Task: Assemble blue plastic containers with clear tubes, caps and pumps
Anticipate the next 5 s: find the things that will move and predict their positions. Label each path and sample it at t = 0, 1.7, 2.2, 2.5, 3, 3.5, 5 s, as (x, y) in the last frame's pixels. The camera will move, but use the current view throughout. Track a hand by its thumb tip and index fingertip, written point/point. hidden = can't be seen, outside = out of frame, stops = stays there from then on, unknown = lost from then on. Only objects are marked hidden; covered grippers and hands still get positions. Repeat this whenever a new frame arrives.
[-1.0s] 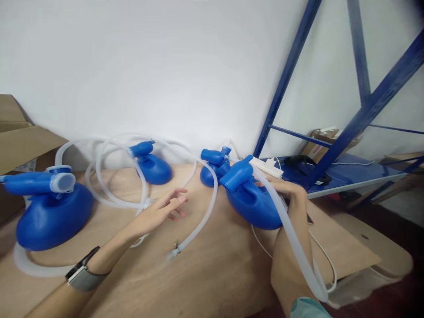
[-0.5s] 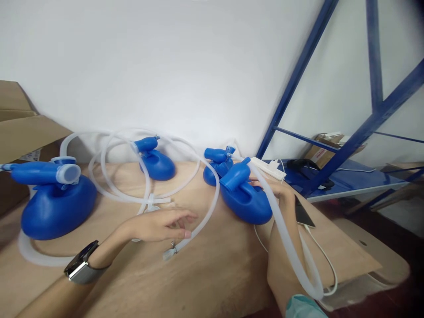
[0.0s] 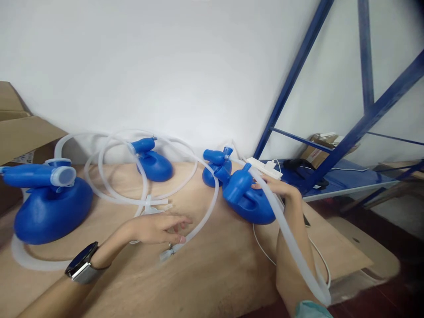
blue plastic container with spout: (216, 169) (216, 169) (216, 169) (214, 170) (225, 192) (223, 196) (220, 199)
long clear tube: (294, 247) (294, 247) (294, 247) (286, 234) (343, 222) (335, 234) (328, 224)
clear tube with metal clip: (210, 210) (211, 205) (204, 204) (206, 202) (184, 231) stops
clear cap with white ring: hidden hidden hidden hidden (209, 183) (206, 184) (176, 221)
left hand: (185, 242)/(192, 223) (179, 235)/(200, 221) (183, 235)/(194, 227) (190, 238)/(201, 229) (220, 187)/(215, 170) (201, 175)/(209, 177) (185, 208)/(177, 206)

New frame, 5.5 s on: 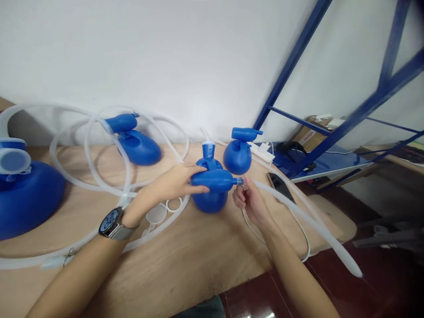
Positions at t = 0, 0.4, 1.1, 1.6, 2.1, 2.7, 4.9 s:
blue plastic container with spout: (211, 187) (209, 186) (211, 185) (215, 186) (217, 184) (219, 186) hidden
long clear tube: (318, 225) (319, 223) (326, 223) (330, 207) (342, 199) (355, 190) hidden
left hand: (210, 191)/(209, 172) (210, 187)/(208, 176) (211, 192)/(212, 167) (217, 187)/(212, 174) (217, 187)/(213, 169) (218, 185)/(213, 167) (197, 128)/(202, 137)
right hand: (247, 171)/(243, 197) (239, 174)/(244, 194) (249, 158)/(248, 170) (258, 151)/(254, 161) unknown

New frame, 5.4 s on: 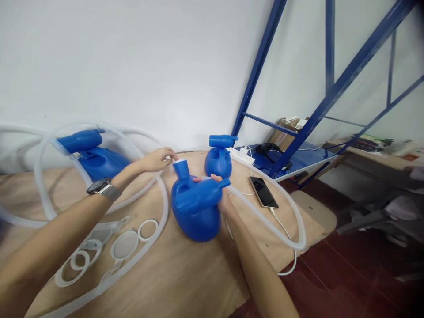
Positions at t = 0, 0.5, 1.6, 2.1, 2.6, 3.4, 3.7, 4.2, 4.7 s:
blue plastic container with spout: hidden (199, 218) (201, 220) (205, 207) (207, 195) (193, 163) stops
blue plastic container with spout: (101, 160) (101, 160) (101, 160) (101, 160) (101, 160) (101, 160) (101, 160) (101, 160) (111, 165)
long clear tube: hidden hidden hidden (368, 313) (361, 303) (162, 242) stops
left hand: (175, 162)/(177, 159) (182, 174)/(162, 171) (169, 195)/(169, 183) (194, 191)/(190, 168) (205, 191)/(200, 173) (185, 158)/(172, 132) (123, 190)/(128, 182) (80, 250)/(88, 219) (80, 250)/(91, 219)

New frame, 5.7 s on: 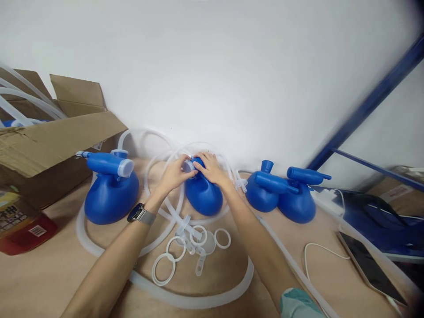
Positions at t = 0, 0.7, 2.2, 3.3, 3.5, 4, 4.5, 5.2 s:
clear cap with white ring: (188, 165) (188, 167) (209, 235) stops
left hand: (196, 172)/(192, 162) (185, 175)/(182, 172) (214, 222)/(205, 219) (195, 165)/(193, 160) stops
right hand: (194, 162)/(192, 157) (196, 157)/(192, 157) (198, 160)/(198, 151) (207, 148)/(206, 158) (209, 149)/(207, 156) (211, 150)/(210, 156) (209, 157)/(206, 149) (208, 163)/(217, 162)

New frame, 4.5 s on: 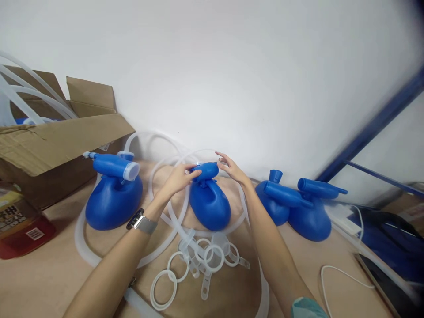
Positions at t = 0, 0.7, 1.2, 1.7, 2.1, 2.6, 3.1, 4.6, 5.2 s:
blue plastic container with spout: (209, 200) (210, 200) (210, 198) (209, 202) (210, 203) (212, 205) (211, 204) (218, 204) (217, 204)
left hand: (203, 171)/(201, 167) (203, 171)/(199, 167) (202, 168)/(198, 166) (208, 178)/(201, 166) (209, 178)/(203, 170) (210, 182)/(202, 163) (191, 163)/(197, 164) (214, 169)/(210, 170) (206, 153)/(201, 157)
right hand: (216, 163)/(213, 155) (214, 169)/(224, 169) (215, 167)/(227, 167) (217, 169)/(221, 171) (217, 167)/(231, 169) (213, 155)/(212, 161) (198, 166)/(200, 166) (221, 199)/(225, 170) (221, 200)/(221, 171)

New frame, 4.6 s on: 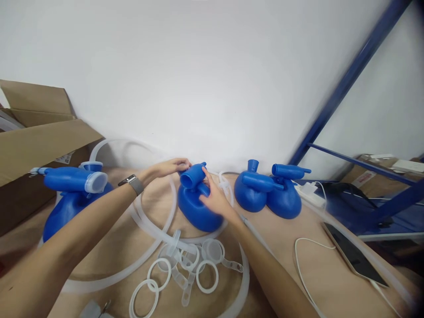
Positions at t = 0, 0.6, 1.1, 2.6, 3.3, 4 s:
blue plastic container with spout: (199, 201) (199, 201) (200, 200) (207, 193) (207, 188) (207, 188)
blue plastic container with spout: (73, 205) (73, 205) (73, 205) (73, 205) (78, 214) (91, 214)
left hand: (190, 167)/(188, 169) (183, 152)/(178, 157) (159, 140)/(162, 152) (200, 310)/(199, 301) (77, 157)/(78, 164) (82, 165)/(90, 169)
right hand: (201, 196)/(202, 167) (202, 196)/(199, 168) (204, 197)/(200, 168) (209, 184)/(209, 163) (130, 193)/(135, 180) (96, 174)/(95, 171)

